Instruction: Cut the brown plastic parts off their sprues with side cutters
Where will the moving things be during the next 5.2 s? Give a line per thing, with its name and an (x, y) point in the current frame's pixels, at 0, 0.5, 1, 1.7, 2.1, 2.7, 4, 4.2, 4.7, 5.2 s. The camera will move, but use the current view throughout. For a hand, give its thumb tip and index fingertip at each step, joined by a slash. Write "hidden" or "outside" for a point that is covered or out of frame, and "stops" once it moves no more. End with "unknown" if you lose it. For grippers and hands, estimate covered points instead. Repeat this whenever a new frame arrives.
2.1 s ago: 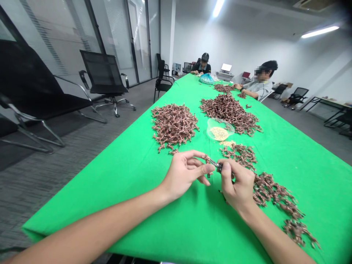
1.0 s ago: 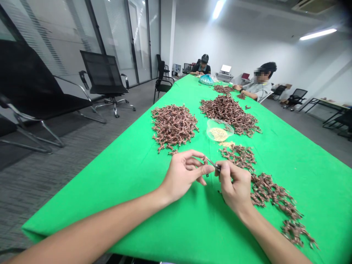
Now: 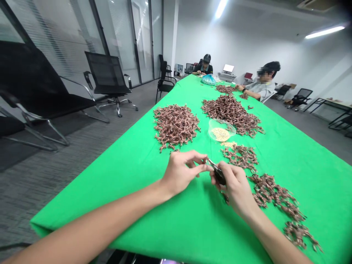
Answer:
black-handled side cutters: (218, 173) (222, 164) (221, 167) (219, 166) (221, 166) (223, 170) (223, 172) (223, 170) (224, 170) (220, 165)
left hand: (212, 167)/(208, 160) (209, 154)/(212, 163) (211, 157)/(210, 169) (215, 170)/(213, 161) (216, 168)/(214, 162) (212, 163)/(211, 175) (217, 173)/(216, 174) (219, 173)/(218, 170) (219, 173)/(217, 170) (215, 165)/(209, 158)
right hand: (220, 162)/(214, 181) (227, 164)/(219, 163) (227, 167)/(220, 164) (224, 163)/(215, 169) (226, 166)/(219, 165) (229, 170)/(222, 167) (228, 171)/(221, 168) (229, 169)/(221, 167) (230, 169)/(222, 168) (227, 163)/(218, 167)

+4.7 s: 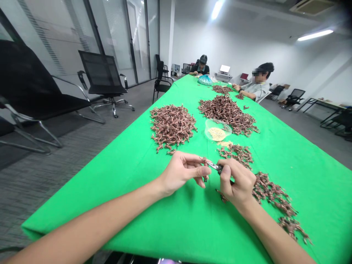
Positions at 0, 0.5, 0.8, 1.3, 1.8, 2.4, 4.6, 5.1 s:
black-handled side cutters: (219, 169) (215, 164) (216, 166) (213, 244) outside outside (201, 218) (201, 218)
small brown plastic part: (205, 164) (200, 158) (196, 154) (194, 154) (197, 157) (197, 157) (197, 162) (199, 164)
left hand: (214, 172)/(212, 169) (210, 164)/(205, 158) (205, 158)/(199, 153) (204, 159)/(199, 155) (207, 163)/(201, 158) (207, 161)/(202, 158) (206, 169)/(202, 164) (208, 172)/(204, 165)
right hand: (225, 168)/(217, 167) (222, 162)/(213, 166) (209, 164)/(209, 168) unknown

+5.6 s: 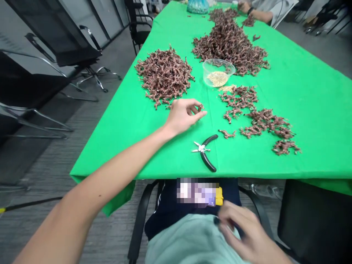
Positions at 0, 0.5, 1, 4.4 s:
small brown plastic part: (200, 108) (200, 108) (199, 108) (189, 100)
left hand: (208, 113)/(203, 109) (206, 114)/(203, 110) (206, 113)/(203, 109) (198, 103)/(195, 99)

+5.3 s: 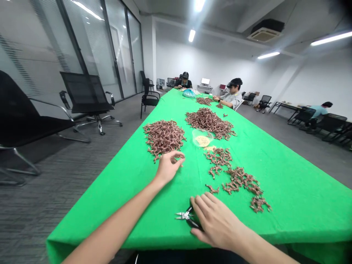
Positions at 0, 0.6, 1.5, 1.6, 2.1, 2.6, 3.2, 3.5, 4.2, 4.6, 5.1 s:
black-handled side cutters: (190, 217) (210, 149) (221, 152) (220, 153) (214, 155) (209, 157) (209, 158) (213, 157) (210, 161) stops
small brown plastic part: (179, 157) (161, 133) hidden hidden hidden hidden hidden hidden hidden hidden hidden
small brown plastic part: (212, 190) (212, 190) (212, 190) (212, 189) (198, 156) (198, 155) (199, 154) (197, 153) (198, 157) stops
left hand: (186, 159)/(185, 156) (169, 133)/(165, 131) (215, 196)/(219, 187) (216, 195)/(218, 191) (202, 155)/(201, 157) (200, 153)/(205, 154) (202, 156)/(204, 155) (202, 156)/(200, 153) (208, 163)/(203, 159) (208, 164)/(203, 160) (205, 159)/(204, 158)
right hand: (191, 232)/(190, 203) (213, 149)/(206, 151) (230, 145)/(217, 155) (228, 145)/(217, 156) (218, 152)/(215, 162) (209, 159)/(206, 159) (209, 159)/(206, 159) (212, 159)/(209, 157) (207, 163)/(206, 161) stops

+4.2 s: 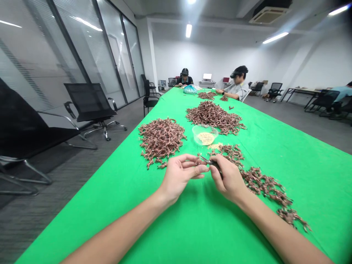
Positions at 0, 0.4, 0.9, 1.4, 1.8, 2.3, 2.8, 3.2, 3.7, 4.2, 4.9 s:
small brown plastic part: (199, 160) (199, 161) (200, 159) (198, 157) (198, 156) (198, 159) (197, 163) (199, 161) (200, 163) (200, 164) (200, 168)
left hand: (209, 169)/(203, 162) (210, 170)/(203, 163) (205, 163)/(205, 161) (205, 166)/(203, 157) (204, 163)/(203, 158) (205, 166)/(201, 158) (210, 174)/(198, 161) (207, 171)/(202, 160) (208, 171)/(204, 164) (198, 160)/(204, 163) (203, 170)/(202, 163)
right hand: (210, 168)/(208, 164) (210, 169)/(208, 165) (210, 168)/(208, 166) (208, 168)/(206, 175) (209, 167)/(207, 176) (210, 168)/(210, 163) (209, 169)/(208, 166) (209, 168)/(210, 163) (209, 169)/(211, 164) (210, 168)/(212, 165) (206, 169)/(209, 168)

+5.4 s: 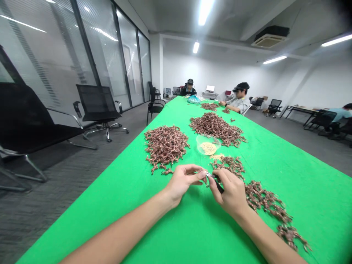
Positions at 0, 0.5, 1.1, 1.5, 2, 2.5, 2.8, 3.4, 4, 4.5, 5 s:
black-handled side cutters: (215, 179) (218, 168) (233, 162) (247, 157) (236, 166) (247, 163) (244, 161) (242, 163) (243, 160) (242, 161) (240, 161)
small brown plastic part: (206, 177) (171, 152) (165, 148) hidden hidden hidden hidden hidden hidden hidden hidden
left hand: (208, 172)/(208, 172) (178, 150)/(179, 148) (169, 150)/(169, 142) (191, 162)/(189, 147) unknown
right hand: (211, 177)/(211, 177) (218, 169)/(215, 174) (235, 160)/(228, 165) (249, 153)/(241, 162) (230, 165)/(233, 171) (241, 158)/(238, 166) (241, 157)/(236, 166) (245, 154)/(238, 161) (249, 153)/(239, 159) (247, 155)/(237, 160) (242, 156)/(235, 161)

